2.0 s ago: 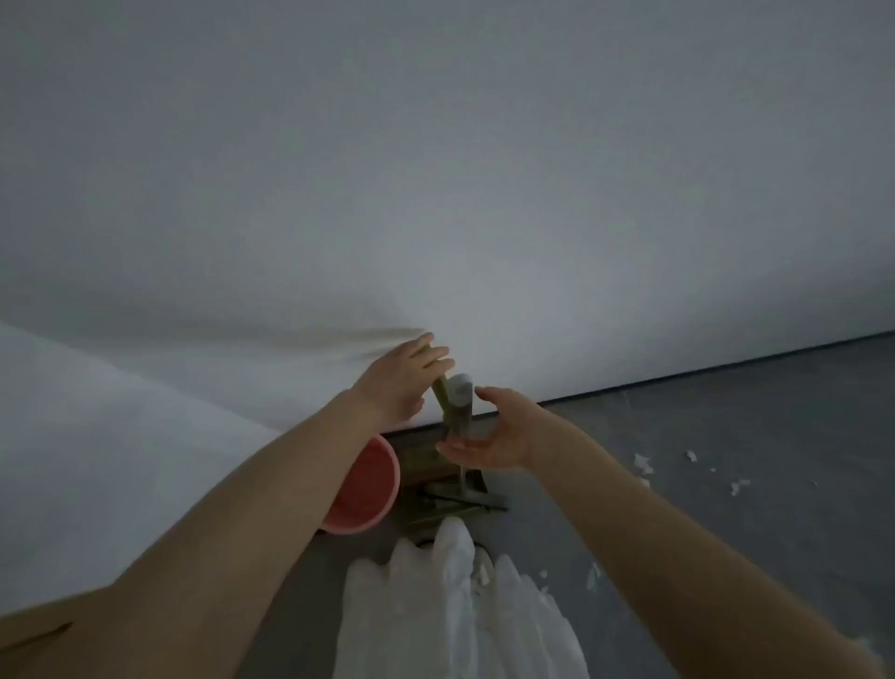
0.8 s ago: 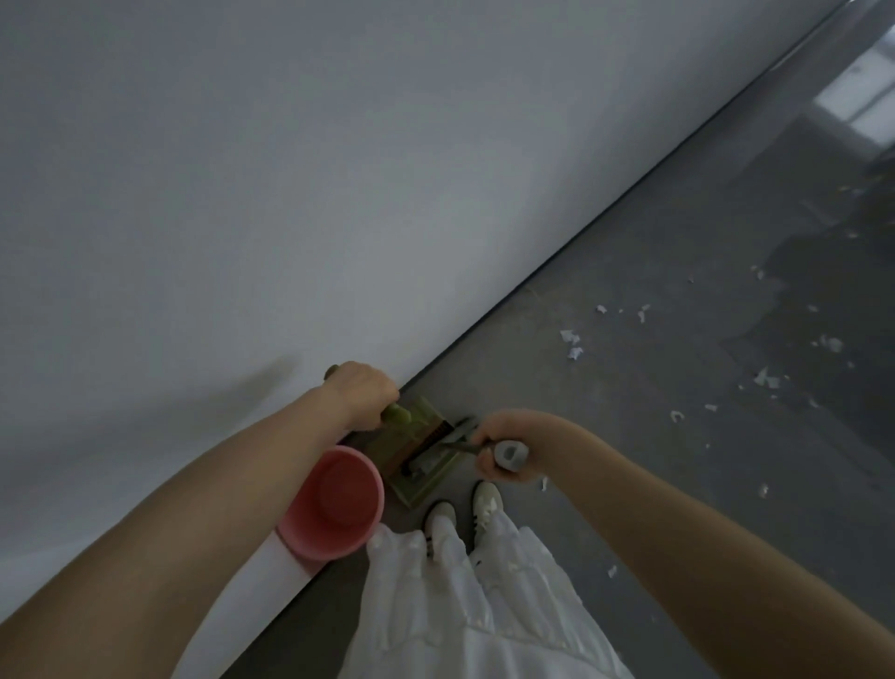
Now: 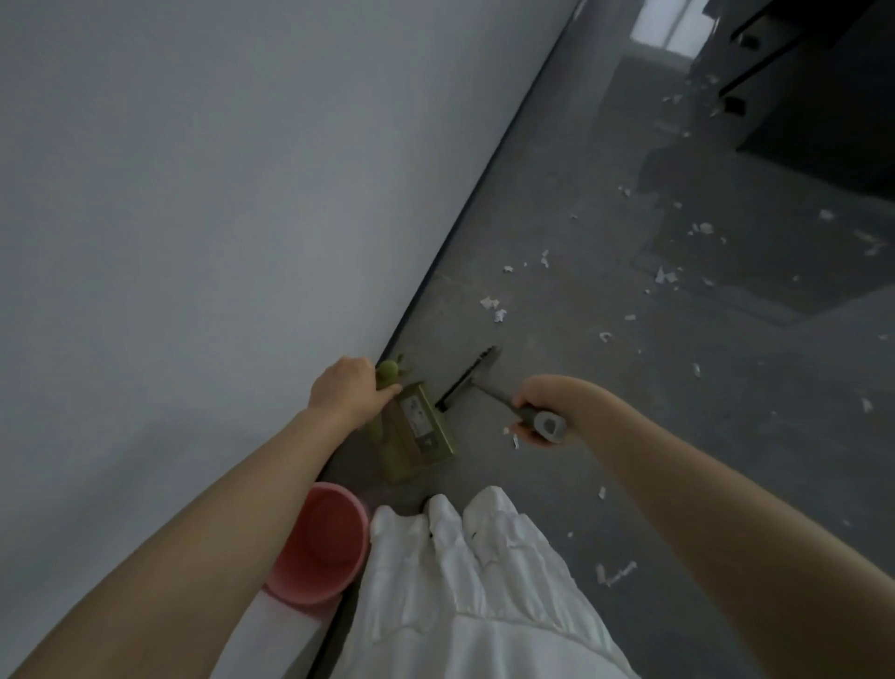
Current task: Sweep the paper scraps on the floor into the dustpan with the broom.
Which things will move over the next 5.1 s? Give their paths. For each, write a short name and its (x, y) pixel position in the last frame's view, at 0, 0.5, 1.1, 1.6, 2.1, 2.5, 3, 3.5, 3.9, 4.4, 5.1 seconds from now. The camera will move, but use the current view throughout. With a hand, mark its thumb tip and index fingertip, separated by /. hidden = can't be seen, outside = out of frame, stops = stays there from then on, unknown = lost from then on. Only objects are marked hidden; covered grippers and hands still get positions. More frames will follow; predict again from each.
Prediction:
green long-handled dustpan: (407, 424) (480, 449) (617, 585) (639, 672) outside outside outside outside outside outside (784, 641)
gray broom with black bristles: (489, 392) (562, 461) (656, 584) outside outside outside outside outside outside outside (765, 588)
pile of white paper scraps: hidden hidden hidden hidden (621, 604) (621, 604) (621, 604) (621, 604) (687, 663) outside hidden
left hand: (401, 385)/(366, 395) (436, 413)/(412, 428) (538, 518)/(504, 529) (567, 572)/(531, 577) (559, 635)/(523, 636) (582, 673)/(545, 671) outside outside outside outside (684, 561)/(652, 561)
right hand: (521, 414)/(520, 421) (606, 505)/(601, 515) (693, 641)/(692, 652) outside outside outside outside outside outside outside (809, 673)/(789, 655)

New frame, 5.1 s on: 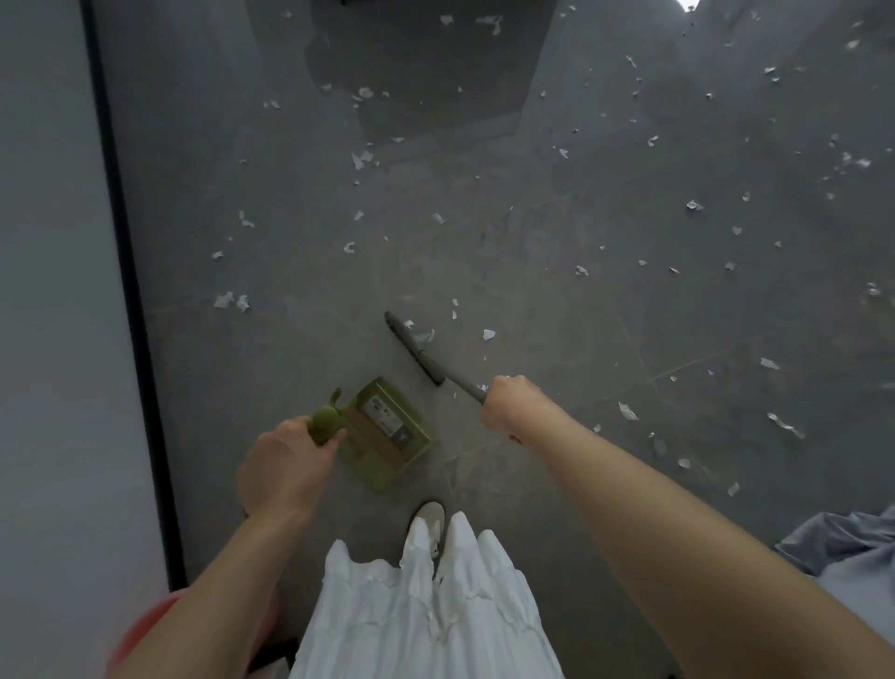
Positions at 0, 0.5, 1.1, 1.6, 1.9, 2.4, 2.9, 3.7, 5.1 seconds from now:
green long-handled dustpan: (378, 431) (386, 390) (444, 399) (432, 422) (451, 428) (573, 454) (649, 487) (644, 470) (618, 480)
gray broom with black bristles: (446, 372) (465, 339) (563, 394) (513, 397) (545, 416) (680, 477) (771, 484) (746, 487) (694, 514)
pile of white paper scraps: hidden hidden (557, 388) (534, 426) (534, 426) (534, 426) (534, 426) (699, 457) (640, 480)
left hand: (340, 420)/(320, 443) (353, 374)/(332, 408) (417, 383)/(372, 398) (412, 405)/(371, 421) (433, 408)/(391, 421) (556, 435)/(513, 445) (631, 464)/(599, 474) (638, 443)/(596, 446) (612, 447)/(584, 455)
right hand: (500, 408)/(496, 405) (502, 374)/(506, 389) (593, 423)/(598, 422) (548, 444)/(553, 446) (587, 474)/(585, 494) (713, 522)/(722, 526) (818, 528)/(820, 529) (788, 549)/(788, 565) (772, 586)/(782, 600)

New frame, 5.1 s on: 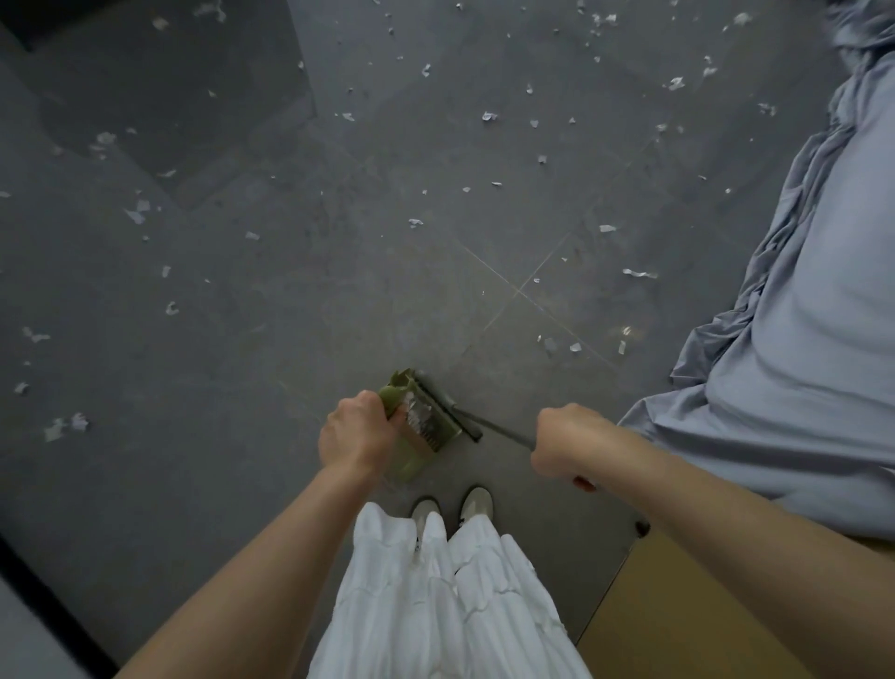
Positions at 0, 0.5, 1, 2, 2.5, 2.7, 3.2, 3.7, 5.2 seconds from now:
green long-handled dustpan: (415, 424) (416, 421) (438, 395) (625, 282) (620, 245) (603, 235) (544, 218) (498, 193) (654, 122)
gray broom with black bristles: (478, 421) (488, 432) (532, 379) (702, 278) (743, 268) (711, 254) (634, 222) (572, 166) (730, 105)
pile of white paper scraps: (421, 417) (419, 409) (440, 386) (630, 275) (623, 238) (606, 227) (546, 210) (497, 185) (656, 115)
left hand: (399, 397)/(374, 419) (399, 396)/(369, 422) (421, 352)/(394, 375) (604, 242)/(561, 276) (603, 212)/(568, 242) (591, 210)/(553, 232) (526, 190)/(493, 211) (481, 173)/(451, 199) (633, 106)/(606, 128)
right hand: (557, 448)/(562, 458) (545, 480)/(552, 485) (606, 424)/(606, 437) (763, 317)/(759, 325) (782, 298)/(771, 317) unknown

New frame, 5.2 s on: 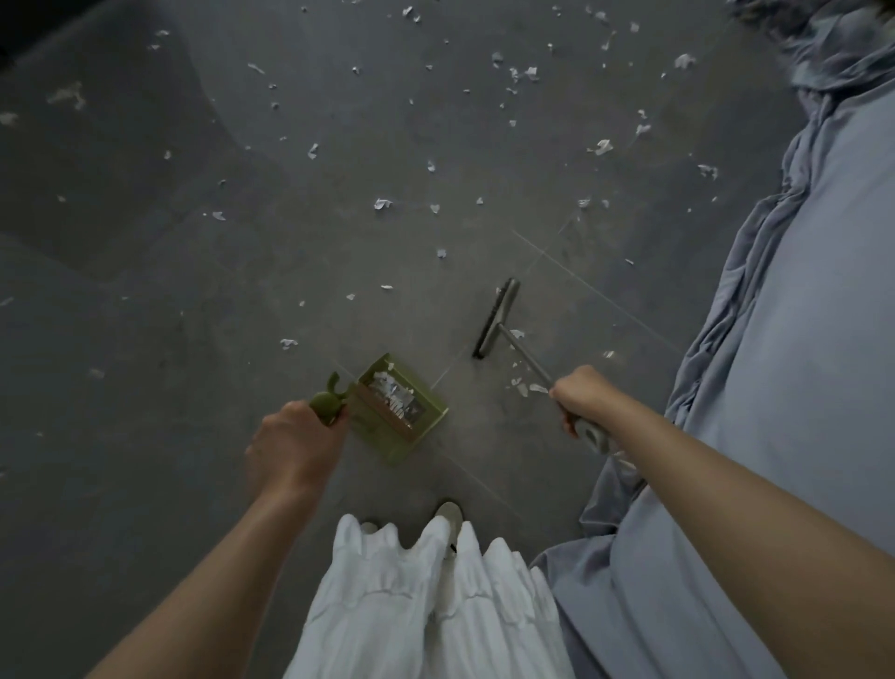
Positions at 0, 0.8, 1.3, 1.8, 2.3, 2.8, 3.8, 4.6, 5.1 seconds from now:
green long-handled dustpan: (392, 406) (441, 366) (458, 364) (470, 354) (455, 360) (450, 366) (459, 255) (425, 197) (426, 143)
gray broom with black bristles: (520, 350) (567, 350) (619, 373) (540, 373) (548, 368) (498, 396) (552, 215) (514, 164) (476, 96)
pile of white paper scraps: (396, 395) (446, 356) (462, 355) (475, 345) (464, 351) (460, 362) (461, 248) (429, 192) (430, 137)
left hand: (347, 401)/(317, 425) (416, 352)/(383, 365) (429, 348)/(396, 361) (444, 341)/(413, 352) (425, 350)/(395, 360) (425, 350)/(394, 360) (431, 242)/(403, 272) (379, 186)/(355, 213) (381, 135)/(365, 163)
right hand: (561, 399)/(564, 412) (616, 407)/(615, 415) (645, 428)/(650, 439) (579, 427)/(584, 435) (590, 427)/(599, 432) (548, 459)/(556, 460) (619, 253)/(626, 256) (584, 173)/(575, 179) (531, 105)/(531, 112)

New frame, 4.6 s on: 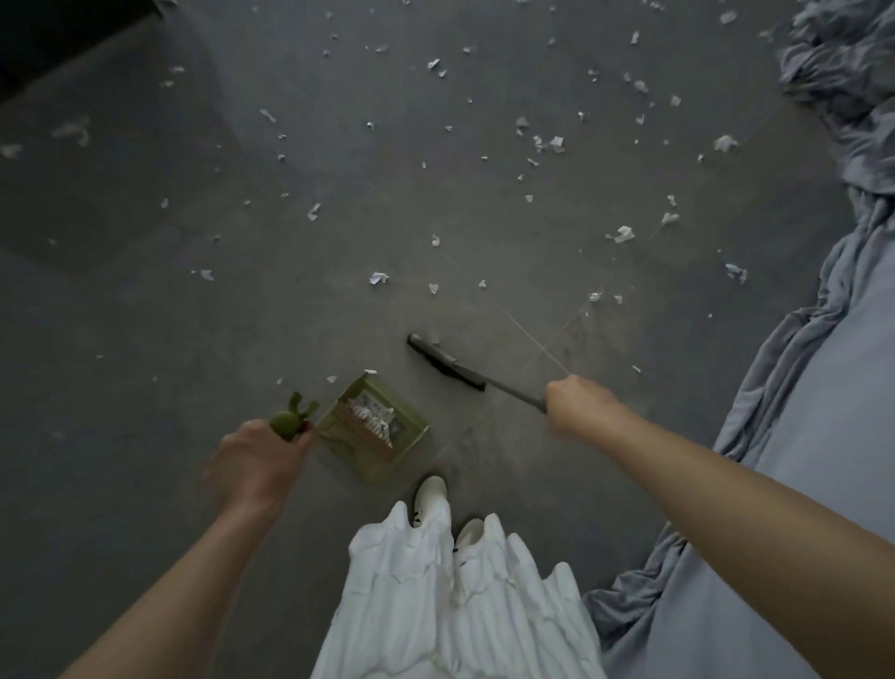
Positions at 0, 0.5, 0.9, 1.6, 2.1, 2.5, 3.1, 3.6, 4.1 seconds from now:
green long-handled dustpan: (369, 424) (379, 356) (405, 328) (547, 327) (650, 329) (679, 331) (706, 331) (713, 266) (670, 179)
gray broom with black bristles: (484, 378) (450, 291) (497, 281) (691, 320) (762, 361) (791, 379) (806, 343) (867, 336) (774, 254)
pile of white paper scraps: (375, 417) (385, 348) (411, 321) (552, 320) (654, 323) (683, 325) (710, 325) (719, 261) (676, 175)
left hand: (311, 420)/(279, 449) (324, 352)/(301, 384) (362, 324)/(334, 352) (517, 317)/(486, 339) (627, 310)/(586, 327) (654, 307)/(608, 321) (681, 298)/(635, 311) (695, 238)/(652, 255) (648, 154)/(614, 171)
right hand: (561, 415)/(554, 406) (512, 313)/(512, 320) (548, 311)/(555, 322) (738, 356)/(745, 354) (852, 390)/(863, 401) (889, 422)/outside outside/(893, 404) (884, 371)/outside (778, 269)/(776, 259)

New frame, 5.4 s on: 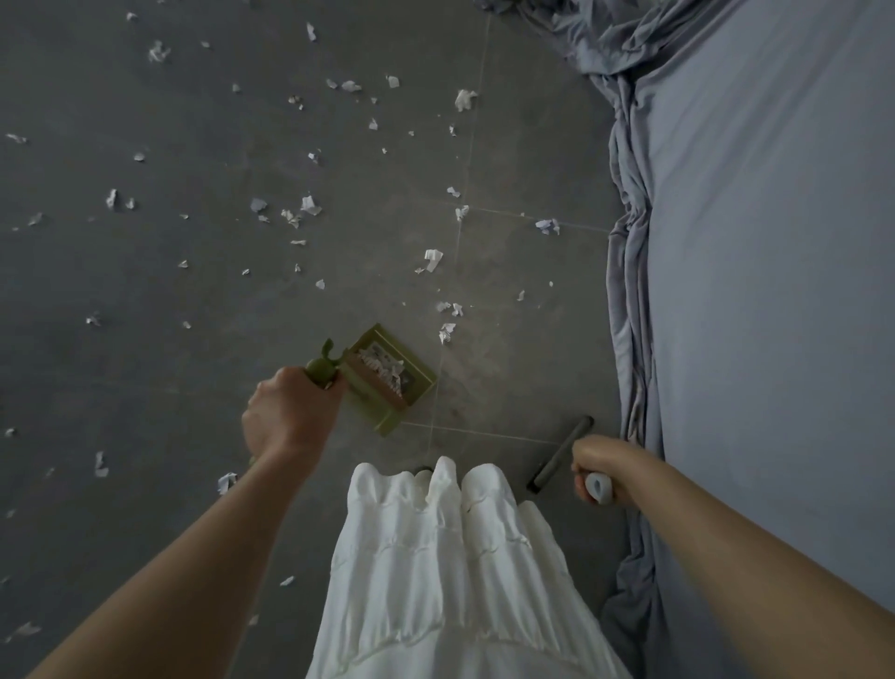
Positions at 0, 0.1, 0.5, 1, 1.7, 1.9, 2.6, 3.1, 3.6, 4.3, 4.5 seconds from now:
green long-handled dustpan: (382, 377) (382, 375) (383, 354) (417, 316) (485, 292) (489, 285) (471, 272) (450, 269) (442, 261) (450, 279) (448, 289)
gray broom with black bristles: (571, 461) (554, 446) (487, 333) (593, 274) (613, 205) (634, 179) (591, 175) (550, 164) (511, 151) (524, 214) (550, 204)
pile of white paper scraps: (385, 368) (385, 367) (387, 345) (420, 306) (487, 281) (492, 274) (473, 263) (455, 261) (444, 254) (452, 271) (450, 281)
left hand: (339, 368)/(311, 395) (339, 367)/(315, 393) (341, 347)/(323, 376) (381, 315)/(367, 348) (440, 286)/(420, 322) (445, 282)/(425, 318) (420, 266)/(399, 302) (399, 263)/(380, 301) (393, 260)/(378, 297) (406, 272)/(384, 305) (399, 282)/(376, 312)
right hand: (587, 469)/(578, 476) (568, 457)/(558, 462) (517, 353)/(511, 350) (623, 286)/(619, 285) (648, 220)/(644, 221) (659, 196)/(667, 191) (608, 196)/(612, 206) (585, 188)/(593, 195) (553, 174)/(563, 177) (602, 222)/(604, 221) (609, 222)/(611, 227)

